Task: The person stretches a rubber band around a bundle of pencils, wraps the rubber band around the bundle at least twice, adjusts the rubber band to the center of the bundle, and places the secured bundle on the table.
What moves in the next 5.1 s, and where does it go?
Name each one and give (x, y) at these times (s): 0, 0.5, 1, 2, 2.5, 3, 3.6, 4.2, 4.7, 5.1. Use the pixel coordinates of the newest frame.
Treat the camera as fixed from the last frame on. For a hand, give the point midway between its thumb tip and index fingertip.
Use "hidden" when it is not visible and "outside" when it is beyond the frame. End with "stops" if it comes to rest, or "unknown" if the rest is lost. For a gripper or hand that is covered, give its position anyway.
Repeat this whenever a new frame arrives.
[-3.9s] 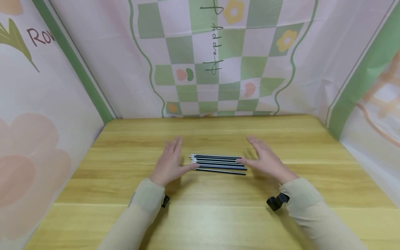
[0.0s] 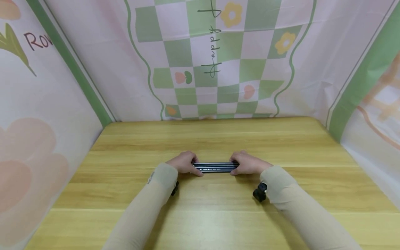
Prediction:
thin yellow rubber band: hidden hidden hidden hidden hidden hidden (172, 183) (173, 178) (176, 165) (176, 163)
left hand: (209, 170) (209, 171) (209, 172) (220, 161) (219, 162) (204, 156) (184, 171) (184, 174) (185, 157) (183, 154)
right hand: (238, 169) (238, 170) (240, 170) (238, 161) (237, 162) (237, 161) stops

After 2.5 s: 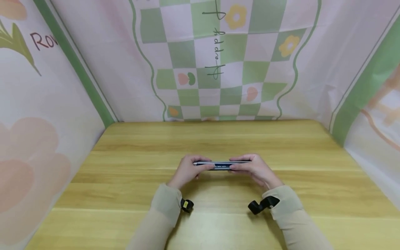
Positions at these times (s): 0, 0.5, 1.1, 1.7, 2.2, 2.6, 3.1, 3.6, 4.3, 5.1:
thin yellow rubber band: hidden hidden (174, 184) (175, 179) (178, 166) (178, 164) (182, 163) (192, 162) (203, 161) (206, 159)
left hand: (221, 164) (207, 158) (186, 173) (186, 175) (187, 158) (185, 155) (189, 153) (199, 156) (213, 160) (219, 165)

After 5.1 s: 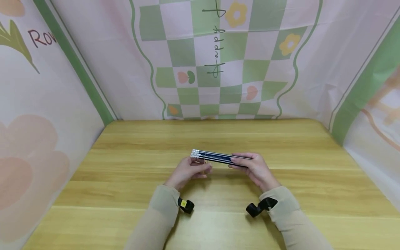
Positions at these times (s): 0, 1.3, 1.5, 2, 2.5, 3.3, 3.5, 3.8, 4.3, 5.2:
bundle of dark striped pencils: (221, 158) (220, 158) (222, 158) (228, 159) (228, 160) (229, 164) (229, 166) (229, 167) (228, 163) (227, 164)
thin yellow rubber band: (206, 158) (207, 161) (208, 161) (211, 158) (211, 162) (214, 164) (216, 166) (216, 168) (214, 165) (214, 164)
left hand: (218, 165) (213, 167) (214, 165) (217, 162) (220, 163) (226, 166) (225, 168) (226, 169) (222, 165) (227, 165)
right hand: (241, 157) (234, 157) (237, 157) (245, 156) (248, 158) (248, 161) (248, 163) (249, 164) (251, 161) (246, 163)

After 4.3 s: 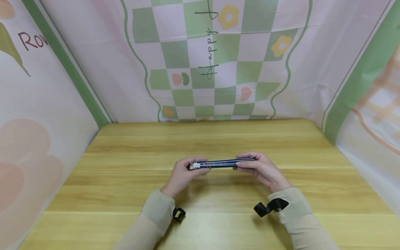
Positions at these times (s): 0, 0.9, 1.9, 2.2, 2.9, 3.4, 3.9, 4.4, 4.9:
thin yellow rubber band: (209, 166) (209, 165) (211, 167) (213, 168) (214, 168) (215, 168) (215, 169) (216, 169) (218, 167)
left hand: (216, 166) (222, 166) (224, 170) (227, 171) (227, 170) (229, 170) (227, 171) (229, 172) (233, 170)
right hand: (246, 161) (240, 163) (238, 164) (237, 165) stops

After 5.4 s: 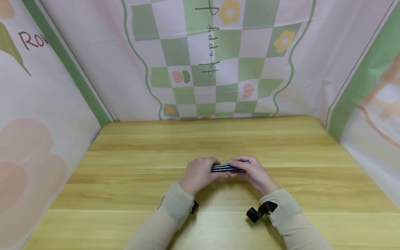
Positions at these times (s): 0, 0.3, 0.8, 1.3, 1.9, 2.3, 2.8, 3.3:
left hand: (232, 171) (234, 171) (235, 171) (218, 170) (213, 169) (212, 169) (210, 171) (211, 173)

